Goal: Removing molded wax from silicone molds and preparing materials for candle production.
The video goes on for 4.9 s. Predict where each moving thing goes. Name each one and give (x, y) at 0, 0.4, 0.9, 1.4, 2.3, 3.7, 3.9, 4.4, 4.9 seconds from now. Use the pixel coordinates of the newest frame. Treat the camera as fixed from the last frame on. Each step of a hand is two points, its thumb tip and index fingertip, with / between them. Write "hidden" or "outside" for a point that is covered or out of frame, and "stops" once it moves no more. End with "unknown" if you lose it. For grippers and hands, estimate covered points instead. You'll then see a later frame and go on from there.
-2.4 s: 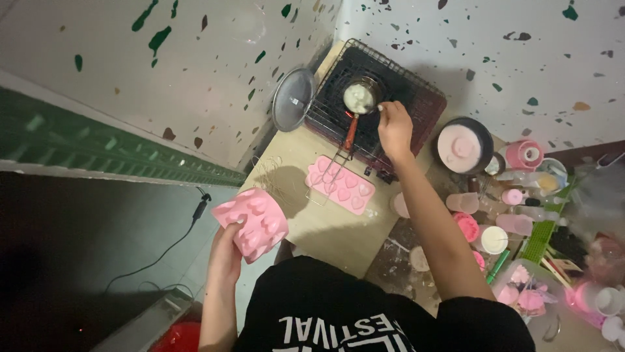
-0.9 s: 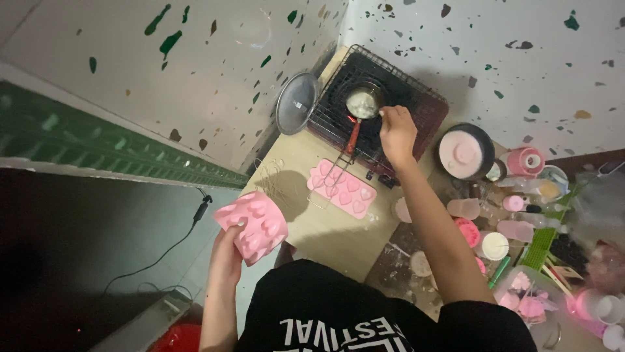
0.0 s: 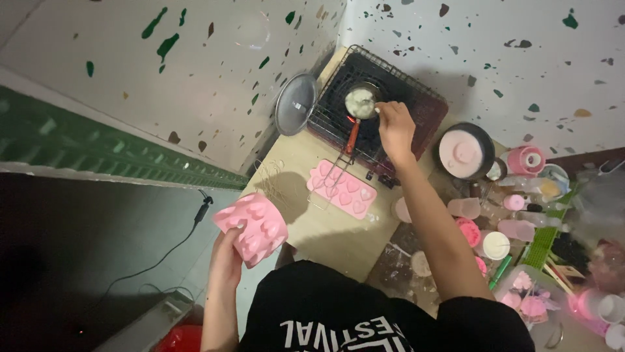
thin metal stirring spoon: (368, 102) (366, 100) (361, 108) (357, 114) (366, 103) (365, 108) (366, 115) (375, 104) (367, 112)
right hand: (382, 111)/(377, 106) (379, 111)/(373, 105) (371, 114)/(367, 111) (366, 117)/(362, 114) (376, 112)/(373, 108) (379, 111)/(379, 108) (378, 113)/(378, 111) (385, 110)/(385, 106) (377, 116)/(376, 112)

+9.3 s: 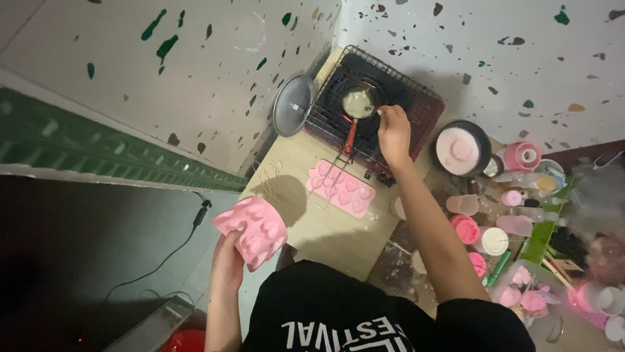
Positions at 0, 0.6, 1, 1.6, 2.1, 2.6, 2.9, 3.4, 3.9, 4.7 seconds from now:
pink silicone heart mold: (251, 231) (249, 232) (249, 232) (247, 226) (276, 212) (357, 218) (397, 237) (345, 224) (363, 240) (390, 250)
thin metal stirring spoon: (371, 102) (372, 105) (365, 109) (368, 115) (471, 170) (434, 222) (437, 232) stops
left hand: (238, 229)/(241, 217) (236, 230)/(240, 218) (236, 230)/(239, 218) (235, 228)/(237, 215) (271, 215)/(266, 197) (351, 230)/(349, 207) (386, 249)/(384, 220) (327, 233)/(332, 213) (343, 251)/(348, 235) (380, 260)/(381, 231)
right hand: (381, 112)/(381, 110) (382, 111)/(381, 108) (376, 109)/(376, 109) (378, 121)/(378, 112) (464, 183)/(457, 184) (449, 235)/(455, 229) (474, 257)/(473, 254) (413, 271)/(413, 265) (400, 253)/(404, 250) (409, 252)/(414, 253)

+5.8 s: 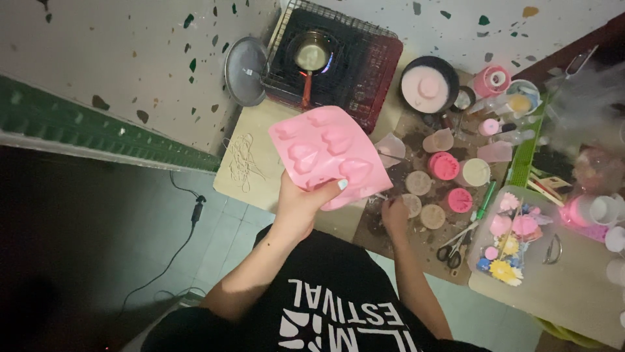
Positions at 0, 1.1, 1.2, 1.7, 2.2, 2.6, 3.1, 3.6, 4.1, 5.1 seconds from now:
pink silicone heart mold: (329, 156) (342, 148) (343, 148) (344, 149) (346, 149) (348, 151) (342, 158) (358, 200) (356, 187) (360, 176)
left hand: (341, 186)/(329, 153) (365, 184)/(350, 162) (366, 184)/(350, 162) (367, 184)/(351, 159) (368, 185)/(353, 163) (368, 184)/(354, 163) (359, 182)/(343, 157) (351, 188)/(351, 167) (354, 191)/(353, 164) (363, 198)/(360, 172)
right hand: (387, 199)/(392, 200) (382, 177)/(409, 178) (380, 176)/(406, 179) (383, 177)/(415, 171) (381, 175)/(412, 174) (380, 177)/(407, 177) (407, 178)/(416, 173) (381, 200)/(383, 196) (379, 199)/(386, 194) (383, 193)/(409, 190)

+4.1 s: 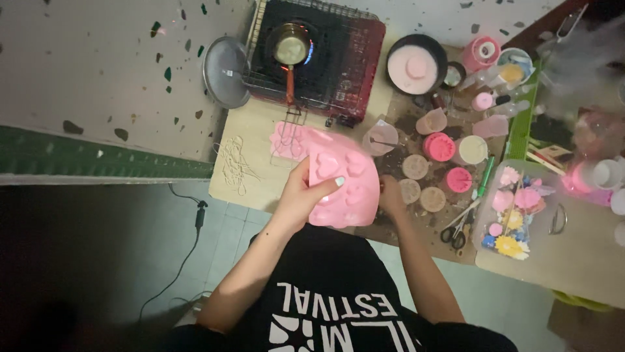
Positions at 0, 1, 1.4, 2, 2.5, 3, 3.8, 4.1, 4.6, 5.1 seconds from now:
pink silicone heart mold: (340, 180) (345, 167) (346, 170) (346, 175) (347, 175) (345, 176) (348, 170) stops
left hand: (338, 184)/(335, 156) (344, 191)/(340, 165) (346, 193)/(343, 165) (346, 192)/(344, 167) (348, 191)/(344, 167) (349, 192)/(344, 165) (349, 187)/(344, 162) (351, 188)/(346, 165) (350, 189)/(349, 166) (352, 189)/(352, 167)
right hand: (372, 187)/(379, 181) (364, 185)/(388, 180) (359, 179)/(390, 175) (360, 178)/(379, 176) (362, 180)/(386, 166) (360, 182)/(363, 174) (374, 179)/(376, 169) (366, 176)/(376, 175) (364, 179)/(372, 176) (367, 176)/(372, 171)

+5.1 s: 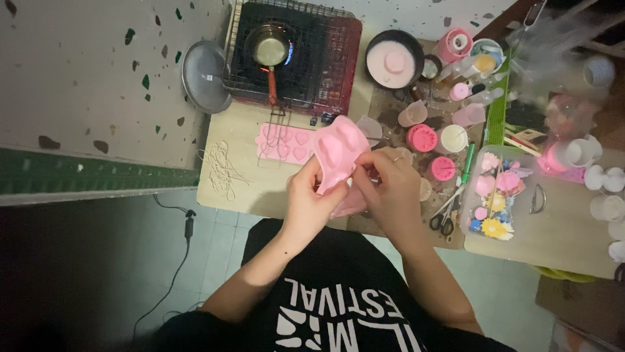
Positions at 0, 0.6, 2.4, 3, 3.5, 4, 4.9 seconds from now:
pink silicone heart mold: (341, 163) (346, 170) (321, 194) (321, 194) (321, 194) (314, 190) (312, 189)
right hand: (356, 168)/(360, 163) (354, 178)/(359, 174) (333, 128)/(337, 139) (357, 185)/(362, 187) (371, 202)/(375, 200) (326, 193)/(320, 192) (325, 197)/(320, 195)

